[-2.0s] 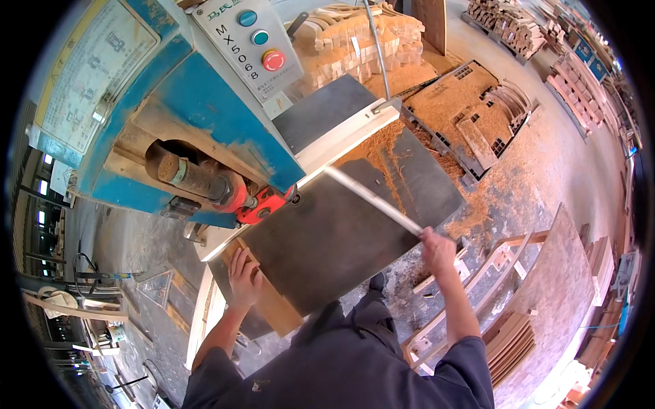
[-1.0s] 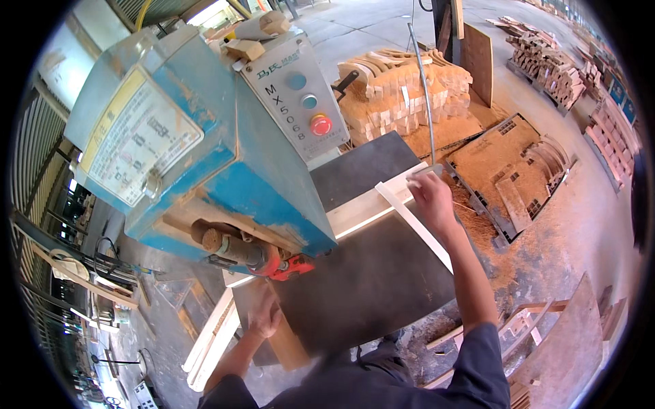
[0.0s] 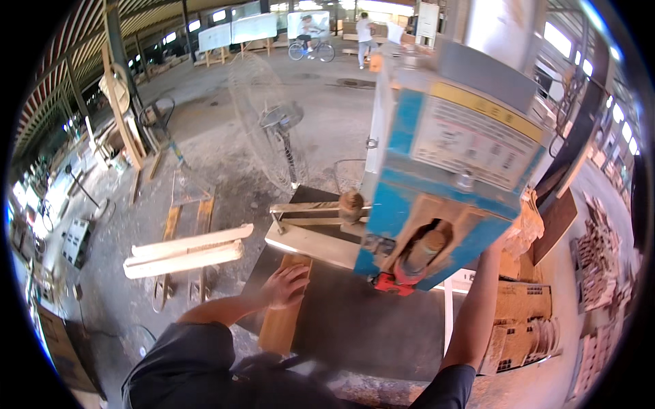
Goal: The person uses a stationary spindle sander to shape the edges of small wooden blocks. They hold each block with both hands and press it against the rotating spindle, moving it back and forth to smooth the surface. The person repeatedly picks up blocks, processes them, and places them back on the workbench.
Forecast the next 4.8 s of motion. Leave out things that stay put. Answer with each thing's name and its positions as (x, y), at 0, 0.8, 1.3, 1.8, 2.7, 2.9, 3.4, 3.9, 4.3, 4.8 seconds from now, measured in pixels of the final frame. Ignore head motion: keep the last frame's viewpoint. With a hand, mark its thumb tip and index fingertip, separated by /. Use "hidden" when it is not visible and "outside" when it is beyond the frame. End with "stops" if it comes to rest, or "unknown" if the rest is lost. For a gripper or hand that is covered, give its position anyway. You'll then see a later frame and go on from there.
brown wooden block: (283, 307) (294, 300) (299, 298) (311, 303) (339, 314) (347, 317) (356, 320) stops
left hand: (300, 296)/(308, 281) (280, 294)/(287, 283) (285, 281)/(293, 276) (298, 296)/(309, 296) (318, 328)/(338, 330) (326, 330)/(347, 333) (335, 334)/(357, 336) stops
right hand: (502, 199)/(499, 192) (278, 314)/(299, 305) (283, 303)/(300, 296) (297, 310)/(319, 307) (318, 340)/(338, 342) (326, 342)/(346, 344) (334, 342)/(356, 346) (336, 344)/(358, 347) stops

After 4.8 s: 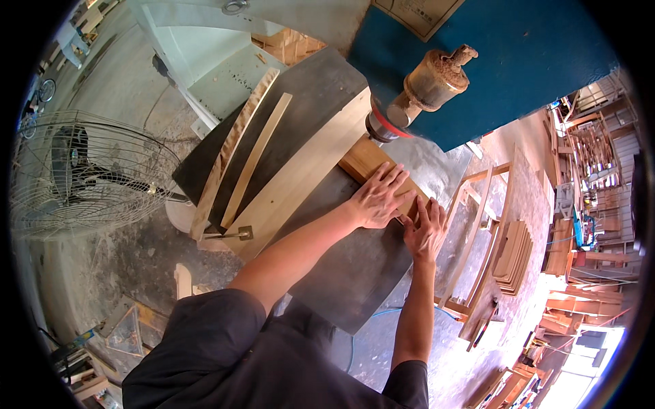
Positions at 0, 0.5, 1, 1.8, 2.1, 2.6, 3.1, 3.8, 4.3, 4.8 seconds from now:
brown wooden block: (391, 184) (391, 184) (395, 181) (399, 176) (399, 175) (402, 172) (405, 171) (409, 166) (410, 163) (423, 171)
right hand: (406, 216)/(422, 198) (408, 217)/(422, 196) (412, 213)/(424, 191) (414, 206)/(428, 187) (414, 203)/(428, 185) (417, 200)/(430, 182) (418, 196)/(432, 179) (420, 193)/(434, 177) (422, 190)/(435, 173) (434, 199)/(446, 181)

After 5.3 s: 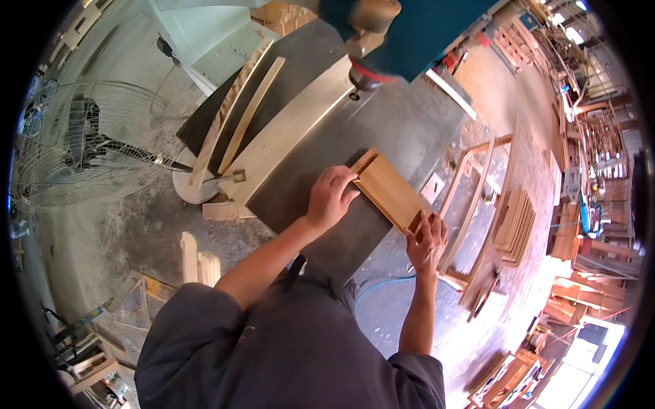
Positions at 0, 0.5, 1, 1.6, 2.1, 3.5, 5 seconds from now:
brown wooden block: (392, 191) (384, 201) (380, 200) (356, 216) (350, 221) (349, 263) (352, 259)
left hand: (355, 189)/(353, 176) (346, 179)/(344, 177) (345, 178)/(341, 155) (334, 175)/(339, 152) (342, 178)/(351, 159) (368, 228)/(378, 201) (399, 207)/(408, 219)
right hand: (409, 233)/(424, 211) (401, 239)/(417, 219) (394, 244)/(408, 224) (359, 266)/(377, 246) (335, 274)/(357, 256) (380, 230)/(379, 223) (372, 274)/(348, 262)

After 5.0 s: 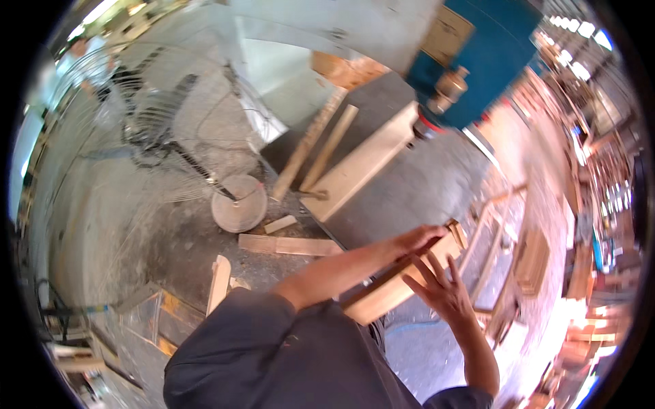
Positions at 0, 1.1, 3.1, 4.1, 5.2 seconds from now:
brown wooden block: (405, 278) (414, 203) (408, 166) (417, 175) (424, 178)
left hand: (446, 232)/(452, 242) (408, 216)/(415, 200) (403, 224)/(405, 222) (315, 297)/(316, 294) (409, 225)/(408, 216)
right hand: (423, 289)/(406, 277) (416, 225)/(423, 206) (430, 195)/(432, 188) (424, 189)/(429, 181) (426, 193)/(430, 179)

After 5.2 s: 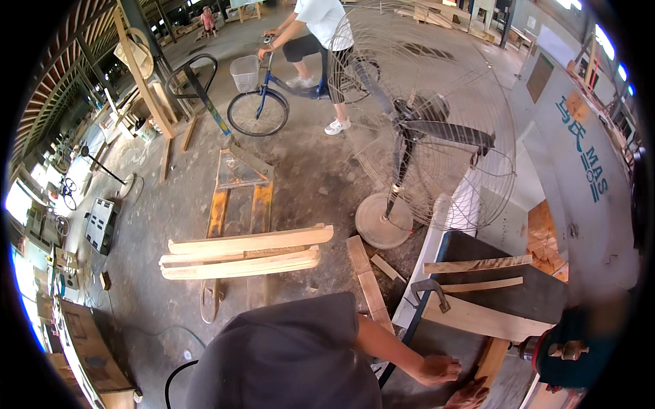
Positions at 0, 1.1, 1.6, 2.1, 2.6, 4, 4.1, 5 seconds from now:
left hand: (442, 382)/(449, 378) (460, 388)/(478, 380) (461, 388)/(477, 380) (463, 397)/(476, 390) (455, 384)/(474, 375) (484, 366)/(471, 367) stops
right hand: (474, 381)/(488, 377) (470, 380)/(488, 377) (469, 382)/(488, 380) (465, 391)/(480, 387) (469, 378)/(485, 376) (474, 376)/(492, 373) stops

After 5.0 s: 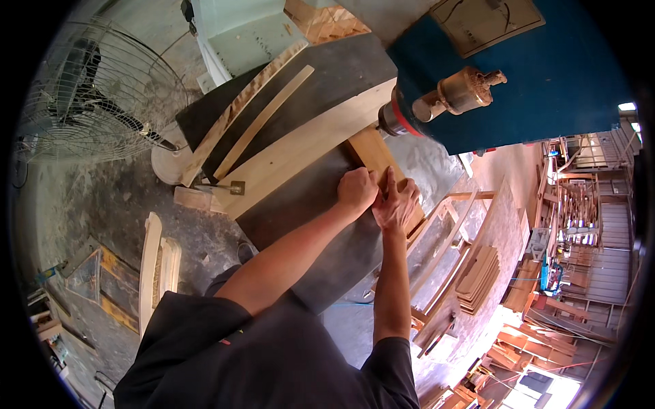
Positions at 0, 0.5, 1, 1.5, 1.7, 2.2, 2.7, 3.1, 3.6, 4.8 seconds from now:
brown wooden block: (387, 175) (387, 174) (390, 173) (391, 172) (392, 173) (396, 170) (398, 168) (398, 168) (401, 166) (404, 164)
left hand: (373, 171)/(365, 183) (373, 170)/(367, 183) (377, 167)/(369, 179) (380, 164)/(373, 176) (381, 164)/(375, 177) (384, 162)/(378, 174) (387, 160)/(380, 173) (389, 160)/(382, 172) (391, 158)/(384, 171) (393, 157)/(387, 170)
right hand: (376, 187)/(390, 168) (377, 186)/(391, 166) (381, 185)/(394, 164) (384, 184)/(396, 162) (386, 182)/(398, 161) (389, 181)/(400, 159) (392, 180)/(402, 158) (395, 173)/(404, 157) stops

